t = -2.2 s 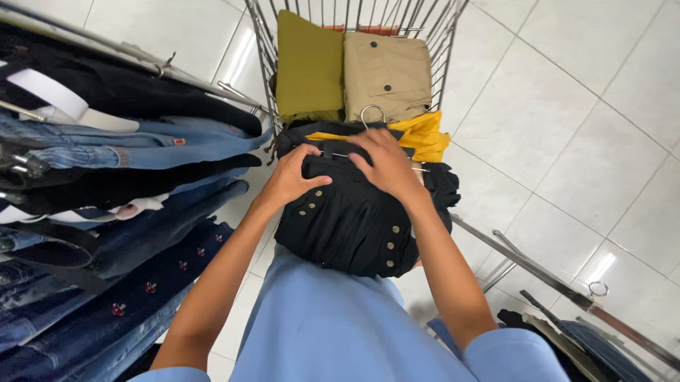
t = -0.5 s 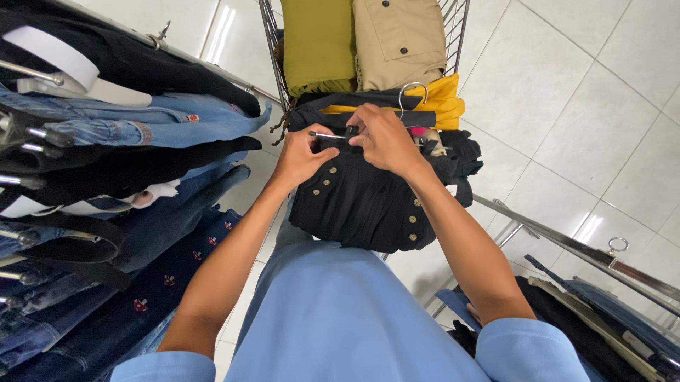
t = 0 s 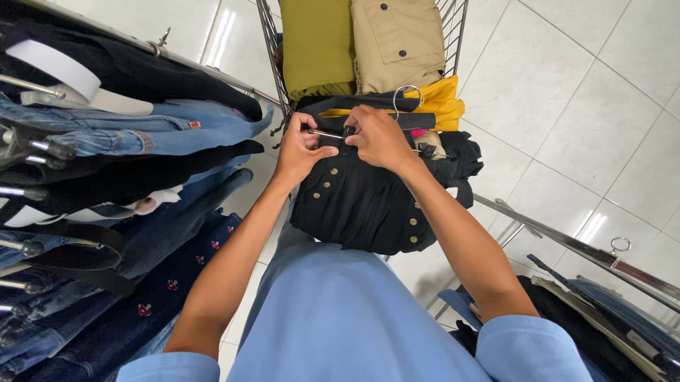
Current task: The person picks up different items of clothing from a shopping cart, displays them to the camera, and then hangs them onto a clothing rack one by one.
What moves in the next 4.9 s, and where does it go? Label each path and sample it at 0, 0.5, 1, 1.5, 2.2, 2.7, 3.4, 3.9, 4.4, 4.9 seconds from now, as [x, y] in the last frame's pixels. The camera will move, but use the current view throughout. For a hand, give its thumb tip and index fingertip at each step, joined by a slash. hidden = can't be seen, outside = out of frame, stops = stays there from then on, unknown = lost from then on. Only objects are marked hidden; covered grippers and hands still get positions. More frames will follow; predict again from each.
black buttoned shorts: [363, 202] [385, 195] [384, 197] [405, 196] [402, 198] [400, 196] [403, 195] [404, 200] [398, 200] [396, 199]
left hand: [337, 151]/[315, 127] [368, 121]/[362, 103] [452, 140]/[426, 144] [458, 123]/[432, 137] [455, 121]/[429, 135] [455, 114]/[429, 129] [460, 124]/[429, 137] [461, 130]/[428, 144] [461, 136]/[428, 146] [460, 141]/[428, 146]
right hand: [346, 140]/[349, 126] [449, 137]/[454, 117] [441, 170]/[458, 166] [430, 190]/[470, 151] [443, 177]/[454, 177] [443, 168]/[454, 169] [443, 170]/[449, 160] [442, 170]/[445, 159] [433, 164]/[437, 160] [442, 159]/[452, 157]

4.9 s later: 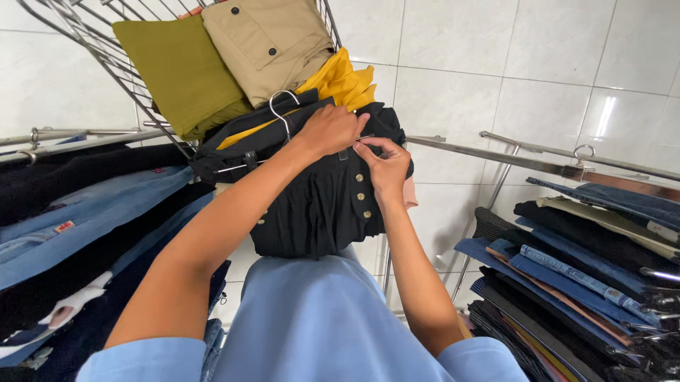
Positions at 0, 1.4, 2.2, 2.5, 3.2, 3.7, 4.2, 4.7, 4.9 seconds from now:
black buttoned shorts: [321, 204] [298, 223] [383, 349] outside outside outside outside outside outside
metal hanger with black clips: [294, 146] [308, 146] [384, 366] outside outside outside outside outside outside
left hand: [367, 117]/[342, 133] [238, 174]/[232, 164] [278, 264]/[273, 261] [309, 284]/[302, 277] [405, 340]/[401, 327] outside outside outside outside
right hand: [353, 145]/[362, 139] [290, 161]/[299, 155] outside outside outside outside outside outside outside

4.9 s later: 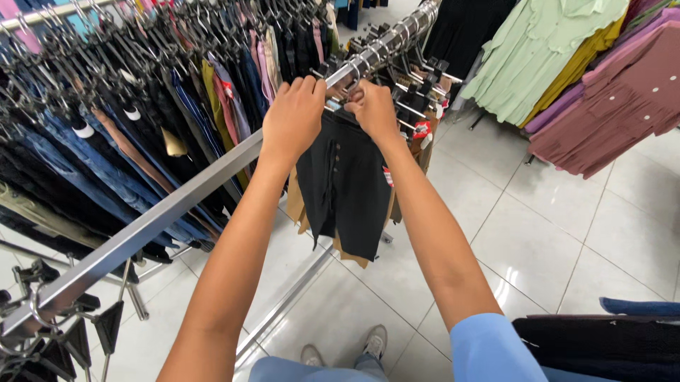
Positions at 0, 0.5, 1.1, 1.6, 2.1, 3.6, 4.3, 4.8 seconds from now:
black buttoned shorts: [344, 183] [343, 179] [345, 179] [346, 176] [345, 176] [352, 211] [342, 166] [342, 166]
left hand: [318, 101]/[319, 91] [320, 196]/[324, 192] [343, 199]/[333, 206] [340, 209]/[334, 204] [339, 212]/[338, 201] [344, 243]/[348, 235] [338, 265]/[336, 265] [309, 351]/[303, 354]
right hand: [346, 106]/[352, 95] [384, 199]/[403, 194] [384, 213]/[390, 204] [381, 211]/[387, 208] [377, 214]/[379, 209] [371, 255]/[374, 254] [373, 271]/[376, 268] [370, 332]/[370, 329]

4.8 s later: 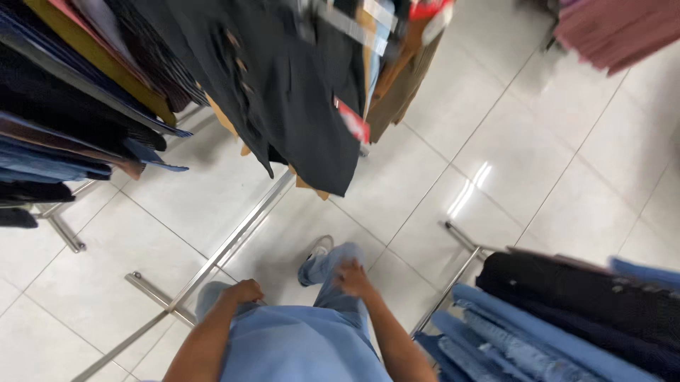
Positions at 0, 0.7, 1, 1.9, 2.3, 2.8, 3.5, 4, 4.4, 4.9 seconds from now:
left hand: [265, 299]/[259, 302] [269, 294]/[275, 295] [255, 352]/[262, 354] unknown
right hand: [333, 278]/[334, 272] [321, 276]/[327, 278] [267, 296]/[274, 298] outside outside outside outside outside outside outside

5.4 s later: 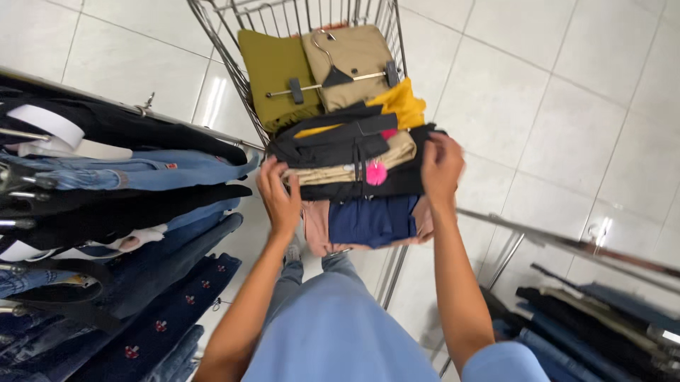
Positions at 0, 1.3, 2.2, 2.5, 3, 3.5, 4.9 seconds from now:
navy blue shorts: [371, 220] [371, 220] [371, 220] [371, 220] [332, 207] [331, 202] [331, 364]
wire shopping cart: [331, 111] [349, 114] [361, 103] stops
left hand: [292, 172]/[285, 166] [314, 231]/[301, 221] [276, 203]/[271, 186] [276, 207]/[265, 182] [326, 237]/[333, 204] [319, 222]/[328, 210] [339, 376]/[339, 347]
right hand: [427, 143]/[427, 133] [413, 208]/[420, 207] [383, 222]/[391, 225] [395, 236]/[419, 229] [335, 241]/[338, 208] [339, 222]/[337, 209] [339, 370]/[341, 374]

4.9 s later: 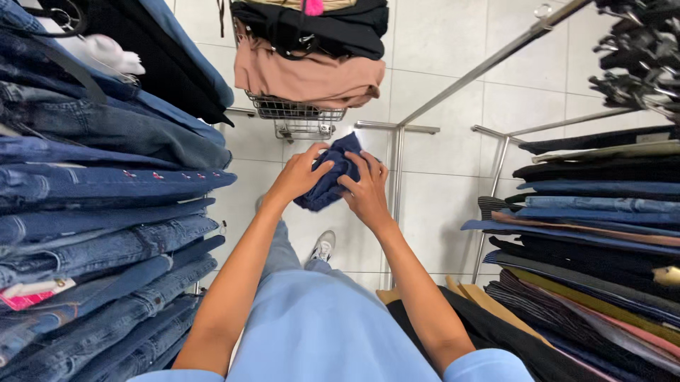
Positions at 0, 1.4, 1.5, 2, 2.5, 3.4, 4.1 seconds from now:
navy blue shorts: [329, 175] [302, 191] [299, 188] [308, 79] [305, 15] outside outside
left hand: [335, 163]/[331, 148] [266, 189]/[258, 171] [265, 174]/[258, 158] [262, 36]/[251, 22] outside outside outside
right hand: [340, 188]/[341, 181] [353, 183]/[366, 170] [352, 175]/[363, 165] [355, 46]/[368, 37] outside outside outside

